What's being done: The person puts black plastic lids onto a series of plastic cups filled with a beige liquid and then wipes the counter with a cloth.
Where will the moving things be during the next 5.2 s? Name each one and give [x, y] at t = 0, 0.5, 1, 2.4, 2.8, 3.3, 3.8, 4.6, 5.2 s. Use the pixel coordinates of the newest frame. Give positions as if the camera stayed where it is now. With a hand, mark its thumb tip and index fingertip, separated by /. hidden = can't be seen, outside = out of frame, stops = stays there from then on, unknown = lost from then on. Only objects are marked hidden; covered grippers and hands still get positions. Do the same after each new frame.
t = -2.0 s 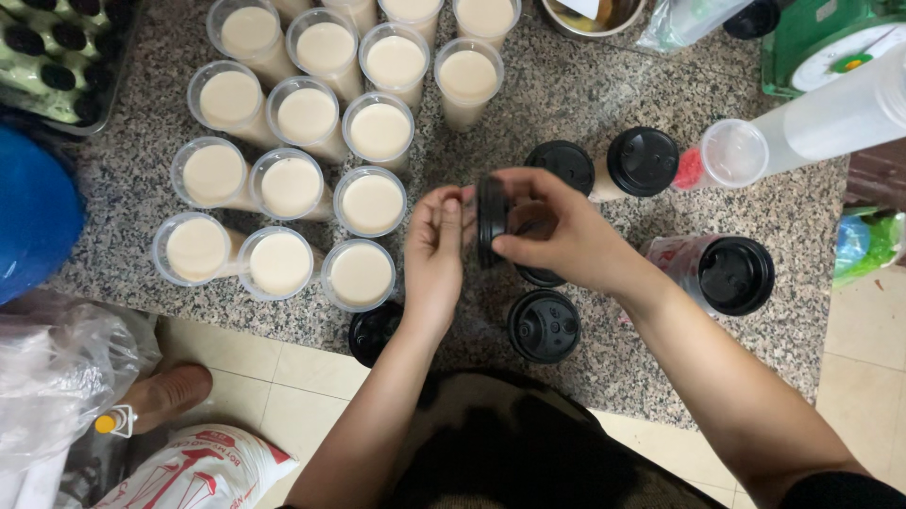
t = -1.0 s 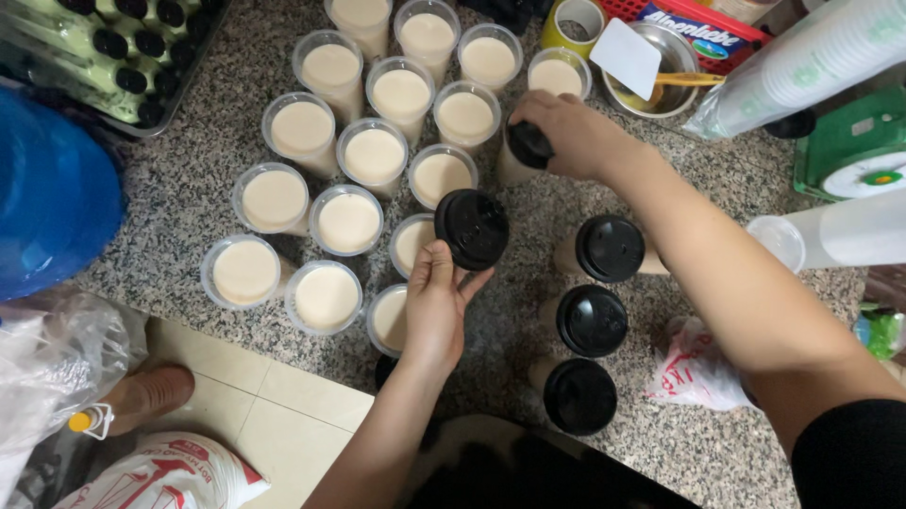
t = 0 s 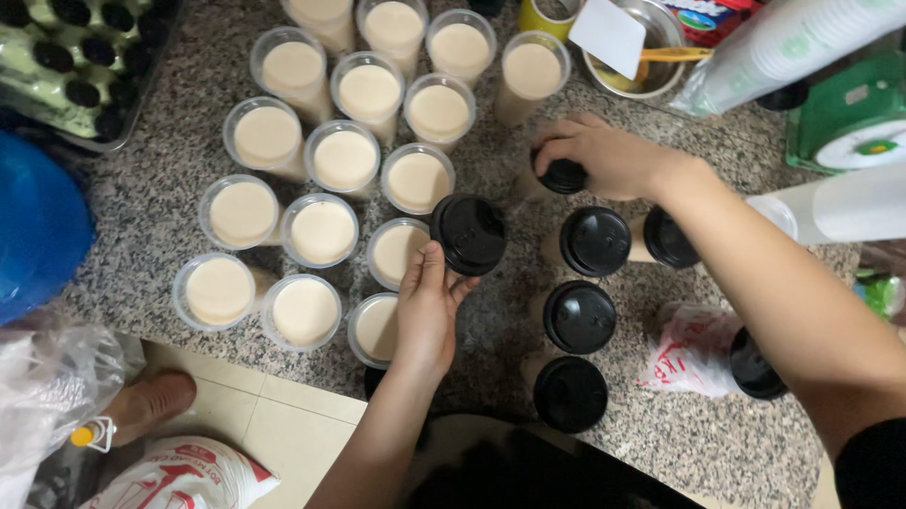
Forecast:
stack of black lids: [374, 382] [374, 382] [374, 382] [374, 382] [374, 382] [374, 382] [374, 382] [350, 345] [324, 394]
black plastic lid: [561, 170] [591, 175] [579, 160] stops
plastic cup of beige drink: [538, 181] [569, 189] [549, 177] stops
black plastic lid: [469, 233] [508, 229] [520, 186] [516, 80] [522, 84] [559, 93] [590, 102] [604, 78] [604, 78]
plastic cup of beige drink: [529, 75] [529, 75] [529, 75] [511, 100] [513, 104] [544, 116] [568, 124] [570, 99] [570, 99]
left hand: [431, 245]/[454, 241] [481, 236]/[498, 238] [520, 223]/[520, 219] [512, 214]/[495, 187] [508, 217]/[491, 191] [510, 214]/[495, 188] [513, 221]/[498, 193] [333, 347]/[314, 336] [324, 387]/[330, 354]
right hand: [597, 182]/[545, 173] [616, 207]/[579, 184] [538, 182]/[538, 154] [531, 96]/[505, 45] [535, 99]/[504, 60] [578, 118]/[542, 92] [606, 131]/[569, 97] [381, 416]/[365, 398] [365, 386]/[366, 361]

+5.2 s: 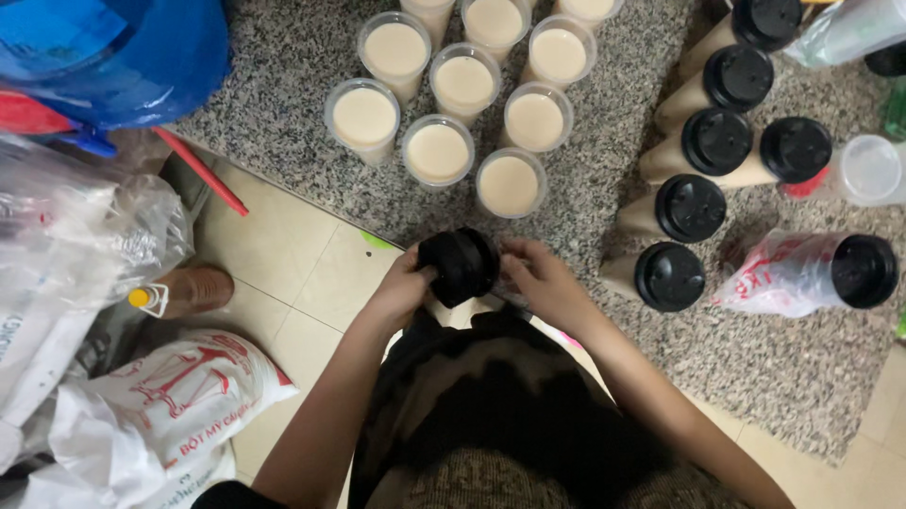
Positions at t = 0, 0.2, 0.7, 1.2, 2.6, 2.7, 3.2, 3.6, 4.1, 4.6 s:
stack of black lids: [459, 264] [444, 257] [422, 244] [446, 240] [473, 244] [482, 250] [528, 254] [522, 239] [451, 110] [443, 95]
black plastic lid: hidden hidden [526, 213] [494, 184] [588, 258] [600, 264] [625, 271] stops
plastic cup of beige drink: [510, 185] [510, 185] [510, 185] [474, 191] [562, 253] [569, 258] [576, 263] stops
black plastic lid: hidden hidden hidden hidden hidden hidden hidden [593, 231] [565, 107] [538, 95]
plastic cup of beige drink: [537, 120] [537, 120] [537, 120] [537, 120] [537, 120] [537, 120] [537, 120] [537, 120] [537, 119] [518, 112]
left hand: [438, 270]/[447, 243] [429, 256]/[436, 225] [412, 233]/[429, 211] [432, 232]/[451, 213] [469, 238]/[484, 219] [475, 239]/[492, 225] [522, 245]/[538, 216] [544, 230]/[545, 194] [457, 77]/[467, 67] [455, 69]/[458, 55]
right hand: [505, 260]/[499, 244] [482, 258]/[471, 236] [515, 255]/[534, 179] [503, 222]/[486, 150] [610, 301]/[566, 249] [622, 304]/[580, 255] [567, 265]/[572, 220] [604, 248]/[600, 190] [580, 152]/[557, 76] [559, 139]/[517, 85]

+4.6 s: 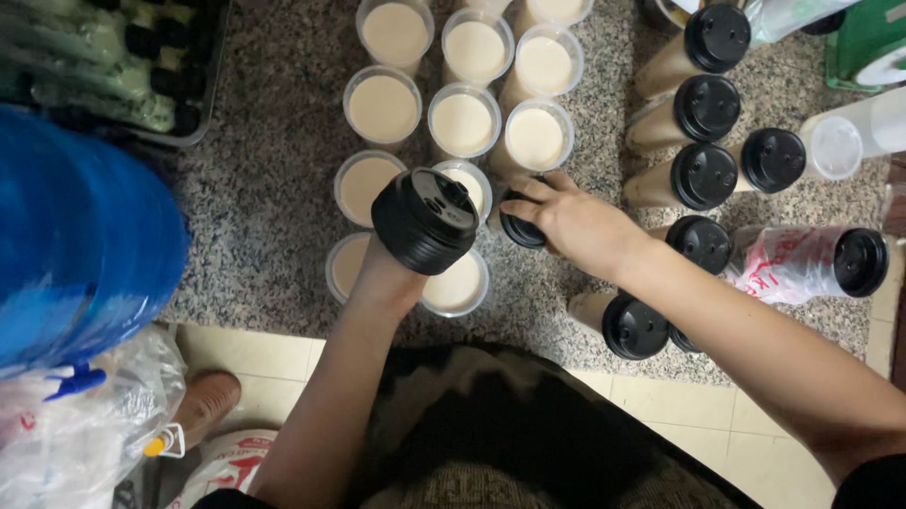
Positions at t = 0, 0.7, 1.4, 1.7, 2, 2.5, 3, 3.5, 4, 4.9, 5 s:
stack of black lids: [425, 221] [466, 246] [531, 278] [535, 280] [564, 285] [530, 265] [481, 237] [490, 233] [505, 240] [552, 236] [564, 237]
black plastic lid: [527, 213] [605, 256] [642, 277] [648, 280] [667, 284] stops
plastic cup of beige drink: [504, 218] [567, 251] [596, 272] [599, 273] [602, 274] [606, 275] stops
black plastic lid: hidden hidden hidden hidden hidden [627, 258] [574, 173] [569, 173] [627, 197] [709, 198] [721, 198]
plastic cup of beige drink: [535, 139] [535, 139] [535, 139] [535, 139] [535, 139] [535, 139] [526, 184] [528, 187] [579, 201] [631, 209] [638, 210]
left hand: [436, 212]/[432, 186] [467, 233]/[473, 215] [535, 258]/[547, 249] [538, 262]/[548, 251] [554, 268]/[557, 239] [536, 253]/[531, 219] [465, 211]/[475, 190] [479, 211]/[483, 189] [490, 212]/[506, 201] [552, 224]/[550, 195] [551, 222]/[554, 193]
right hand: [557, 249]/[502, 207] [632, 299]/[584, 276] [657, 314]/[622, 297] [661, 319]/[622, 293] [617, 286]/[606, 237] [609, 263]/[591, 212] [578, 211]/[537, 150] [575, 210]/[532, 161] [645, 222]/[592, 209] [625, 208]/[613, 180] [610, 217]/[589, 193]

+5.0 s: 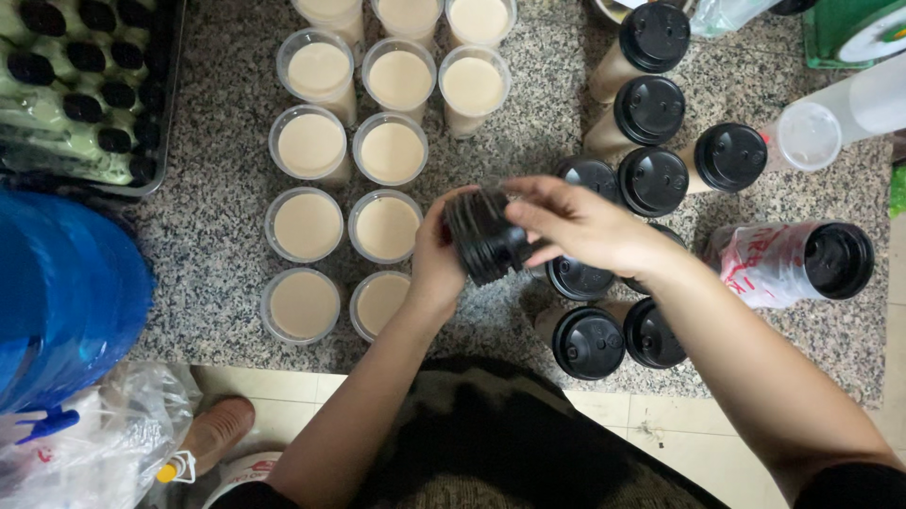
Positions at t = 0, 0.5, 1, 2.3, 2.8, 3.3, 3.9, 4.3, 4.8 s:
stack of black lids: [486, 236] [444, 229] [442, 226] [482, 214] [478, 209] [486, 203] [435, 179] [426, 162] [432, 166]
black plastic lid: hidden [522, 110] [480, 92] [581, 119] stops
plastic cup of beige drink: [473, 86] [473, 86] [467, 115] hidden [547, 141] stops
black plastic lid: hidden hidden hidden hidden [504, 209] [504, 204] [518, 71] [493, 19] [496, 29]
plastic cup of beige drink: [478, 18] [478, 18] [478, 18] [478, 18] [478, 18] [478, 18] [478, 18] [483, 42] [487, 47]
left hand: [475, 222]/[475, 192] [435, 210]/[438, 186] [423, 203]/[432, 181] [478, 194]/[477, 171] [480, 186]/[477, 166] [471, 192]/[479, 157] [412, 161]/[436, 145] [415, 147]/[438, 133] [420, 153]/[439, 138]
right hand: [516, 213]/[504, 189] [515, 146]/[519, 73] [490, 120]/[469, 58] [544, 166]/[531, 120] [510, 210]/[504, 165] [515, 198]/[503, 161] [530, 83]/[528, 20] [498, 41]/outside [504, 44]/outside

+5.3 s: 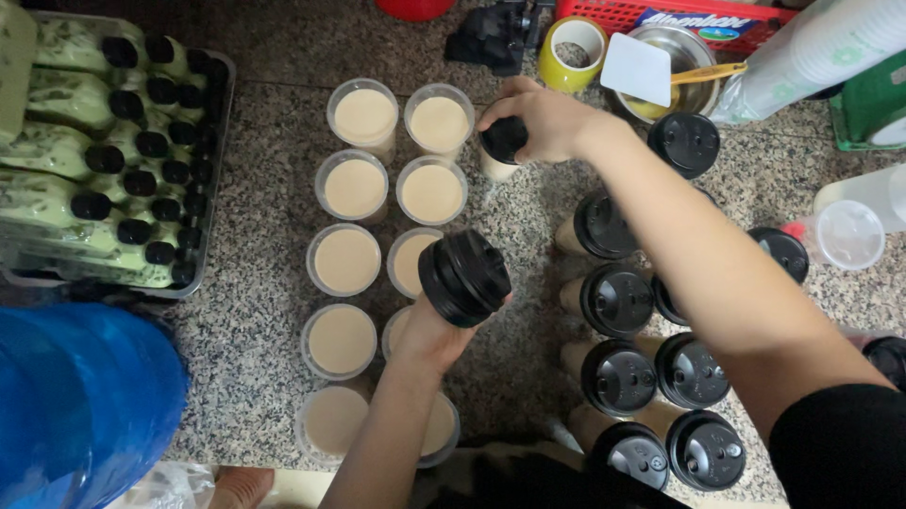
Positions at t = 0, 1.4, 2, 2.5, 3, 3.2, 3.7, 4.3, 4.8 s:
stack of black lids: [464, 277] [493, 289] [482, 341] [363, 417] [277, 434] [268, 428] [288, 430] [305, 478] [267, 434]
black plastic lid: [504, 137] [597, 140] [591, 120] [591, 120] [591, 120] [591, 120] hidden hidden hidden
plastic cup of beige drink: [498, 160] [578, 165] [552, 154] [552, 154] [552, 154] [552, 154] [552, 154] [552, 154] hidden
black plastic lid: hidden hidden [505, 338] [450, 428] [394, 450] [380, 442] [395, 433] [401, 429] [376, 400]
plastic cup of beige drink: [433, 427] [433, 427] [433, 427] [433, 427] [391, 441] [380, 433] [394, 422] [395, 420] [370, 395]
left hand: [462, 260]/[480, 247] [480, 272]/[499, 255] [472, 318]/[475, 289] [355, 397]/[355, 367] [255, 416]/[271, 387] [247, 407]/[267, 379] [276, 409]/[298, 380] [295, 458]/[317, 436] [261, 412]/[283, 390]
right hand: [525, 163]/[482, 126] [613, 181]/[574, 156] [515, 364]/[490, 289] [464, 463]/[445, 383] [420, 488]/[372, 431] [406, 482]/[360, 429] [416, 473]/[375, 421] [429, 465]/[376, 415] [362, 427]/[372, 371]

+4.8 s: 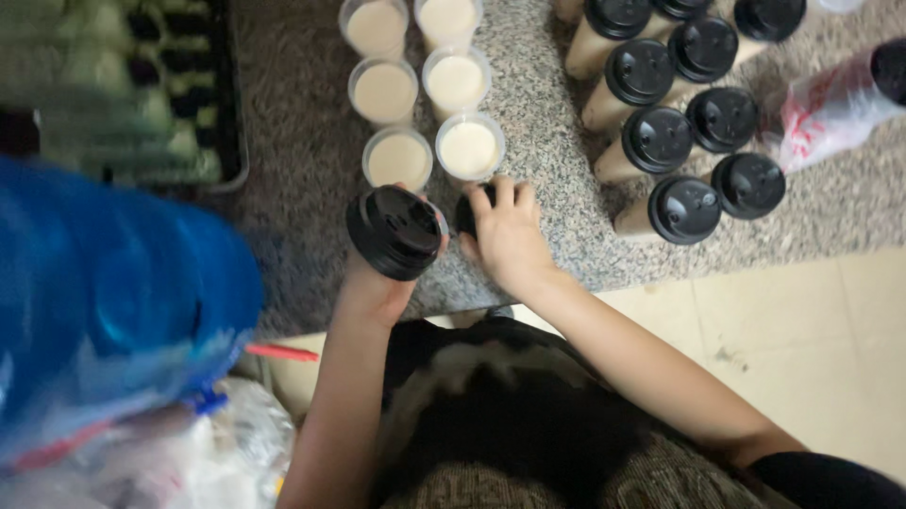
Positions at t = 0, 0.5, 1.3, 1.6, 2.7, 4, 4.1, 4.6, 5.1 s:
stack of black lids: [394, 232] [382, 201] [224, 217] [255, 235] [266, 197] [458, 202] [461, 199] [590, 178] [707, 159]
black plastic lid: [478, 212] [488, 224] [476, 222] [464, 186] [569, 217] [567, 217] [571, 216] [646, 258] [646, 258]
plastic cup of beige drink: [464, 222] [468, 234] [433, 225] [422, 205] [534, 239] [524, 232] [525, 230] hidden hidden
left hand: [387, 208]/[402, 191] [387, 177]/[405, 165] [201, 200]/[200, 182] [238, 224]/[244, 209] [244, 180]/[257, 157] [466, 196]/[471, 176] [471, 194]/[476, 176] [603, 167]/[606, 149] [719, 146]/[709, 127]
right hand: [466, 241]/[472, 184] [495, 269]/[478, 209] [444, 242]/[487, 223] [453, 210]/[478, 209] [539, 253]/[567, 250] [527, 244]/[551, 240] [529, 244]/[554, 239] [822, 268]/[835, 275] outside

